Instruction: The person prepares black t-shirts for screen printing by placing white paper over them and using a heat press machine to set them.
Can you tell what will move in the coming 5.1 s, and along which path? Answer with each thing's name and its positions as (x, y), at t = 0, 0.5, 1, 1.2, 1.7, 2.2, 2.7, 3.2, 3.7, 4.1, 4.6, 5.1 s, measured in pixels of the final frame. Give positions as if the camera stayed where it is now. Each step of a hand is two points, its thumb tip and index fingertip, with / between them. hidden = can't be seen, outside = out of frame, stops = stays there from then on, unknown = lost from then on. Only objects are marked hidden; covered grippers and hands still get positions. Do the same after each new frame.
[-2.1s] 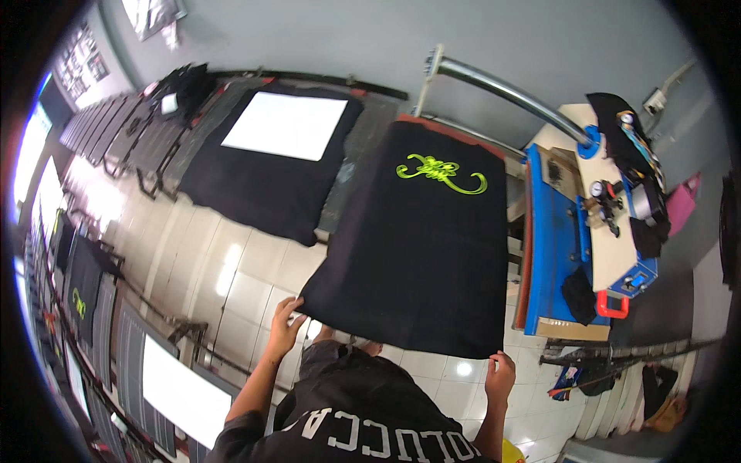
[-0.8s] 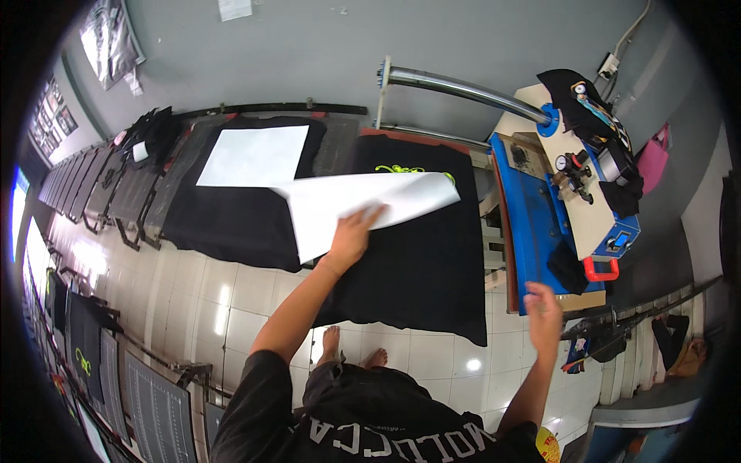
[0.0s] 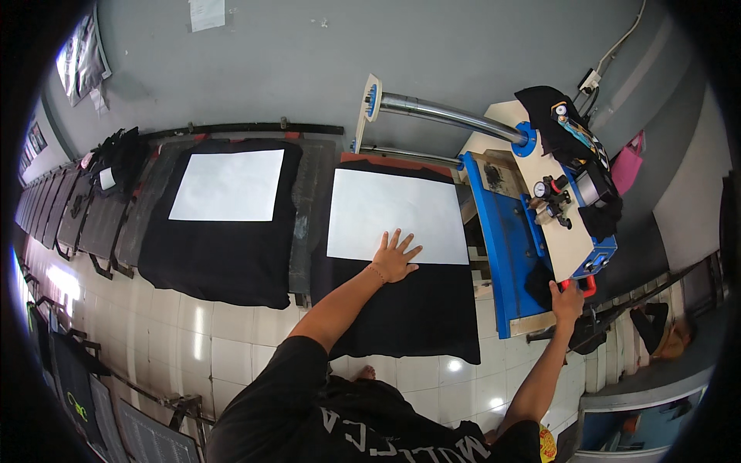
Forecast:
white paper sheet: (396, 218) (454, 221) stops
white paper sheet: (228, 185) (228, 185) (228, 185) (228, 185) (228, 185) (228, 185) (323, 173) (337, 162) (407, 115) (486, 133) (483, 215) (310, 352)
left hand: (417, 266)/(420, 246) (531, 282)/(534, 252) (557, 303)/(554, 262) (557, 299)/(555, 260) (405, 330)/(403, 322) (268, 235)/(258, 234) (279, 207)/(270, 199) (285, 205)/(267, 192) (307, 157)/(305, 144) (367, 173)/(366, 160) (383, 177)/(407, 190) (274, 417)/(265, 406)
right hand: (554, 283)/(570, 283) (582, 282)/(593, 270) (589, 283)/(596, 266) (590, 280)/(597, 263) (592, 293)/(593, 284) (407, 275)/(402, 270) (291, 204)/(298, 198) (364, 159)/(367, 164) (454, 102)/(456, 108) (546, 169)/(556, 166) (565, 246)/(568, 236) (542, 282)/(535, 265)

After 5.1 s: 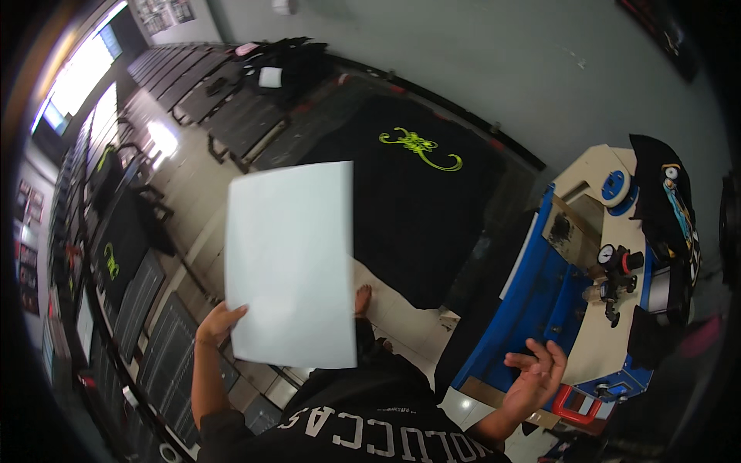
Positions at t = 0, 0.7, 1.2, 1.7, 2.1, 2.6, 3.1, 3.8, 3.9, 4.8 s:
white paper sheet: (292, 266) (227, 404) (199, 374) stops
blue and cream heat press head: (579, 301) (579, 301) (580, 297) (582, 308) (584, 304) (576, 315) (582, 316) stops
left hand: (246, 308)/(249, 298) (211, 428)/(206, 430) (370, 221)/(354, 201) (403, 251)/(390, 229) (470, 246)/(470, 222) (450, 304)/(459, 280) (360, 211)/(350, 193) (430, 262)/(427, 239) (437, 270)/(435, 246) (328, 197)/(314, 183)
right hand: (540, 364)/(551, 341) (542, 377)/(546, 356) (605, 417)/(606, 407) (589, 421)/(581, 408) (585, 418)/(573, 408) (582, 415)/(575, 403) stops

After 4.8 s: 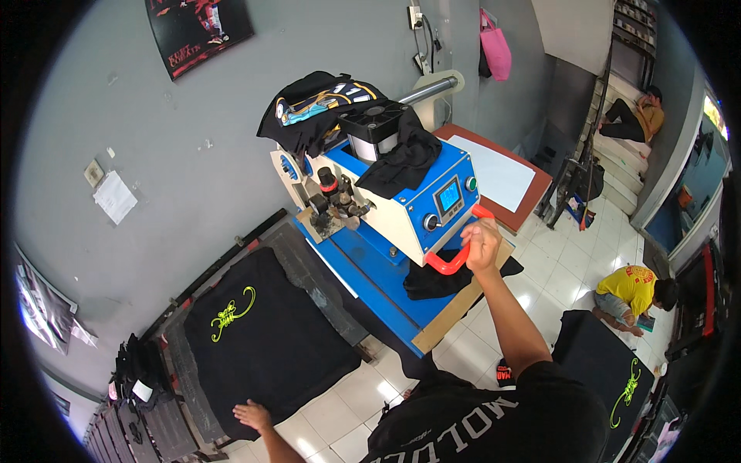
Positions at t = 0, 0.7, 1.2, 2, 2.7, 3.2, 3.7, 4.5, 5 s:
black t-shirt with neon print: (365, 317) (365, 317) (365, 317) (413, 277) (411, 273) (393, 266) (224, 328) (201, 366) (229, 371)
white paper sheet: (332, 271) (332, 271) (332, 271) (332, 271) (332, 271) (365, 230) (279, 270) (191, 311) (216, 328)
blue and cream heat press head: (382, 226) (385, 224) (392, 227) (461, 156) (474, 138) stops
left hand: (251, 399)/(237, 404) (357, 349)/(335, 338) (357, 351)/(340, 343) (398, 366)/(408, 362) (392, 381)/(399, 382) (364, 375)/(361, 392) (118, 342)/(125, 338) (194, 426)/(201, 424) (231, 438)/(237, 436)
right hand: (478, 227)/(467, 237) (479, 227)/(469, 238) (476, 235)/(472, 239) (521, 166)/(522, 171) (508, 184)/(513, 173) (521, 221)/(506, 224) (258, 161)/(259, 164) (320, 334)/(320, 323) (343, 357)/(344, 357)

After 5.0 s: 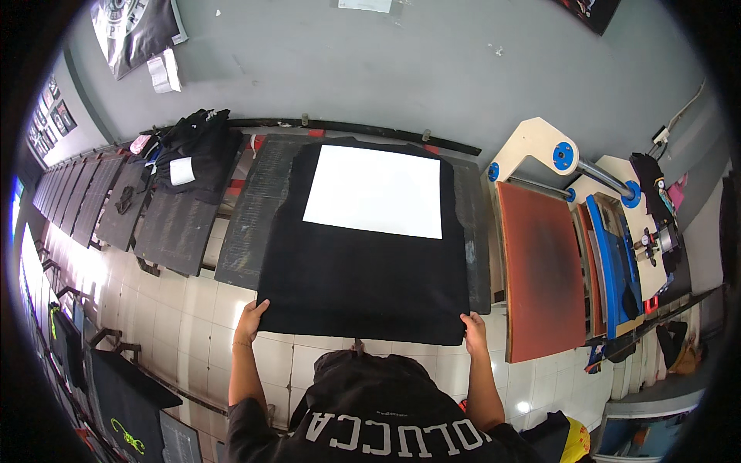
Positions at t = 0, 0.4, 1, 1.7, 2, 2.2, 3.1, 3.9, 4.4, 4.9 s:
white paper sheet: (376, 191) (369, 194) (353, 186) stops
black t-shirt with neon print: outside outside outside outside outside outside (581, 290) (520, 249) (478, 279) (475, 280)
left hand: (267, 300)/(273, 302) (251, 300)/(257, 303) (346, 333)/(340, 330) (488, 436)/(483, 439) (475, 433)/(468, 432) (484, 424)/(496, 413) (609, 176)/(594, 148) (421, 279)/(432, 262) (411, 371)/(414, 366) (316, 416)/(292, 413)
right hand: (462, 315)/(461, 315) (437, 322)/(445, 320) (451, 435)/(463, 432) (480, 447)/(483, 451) outside outside unknown

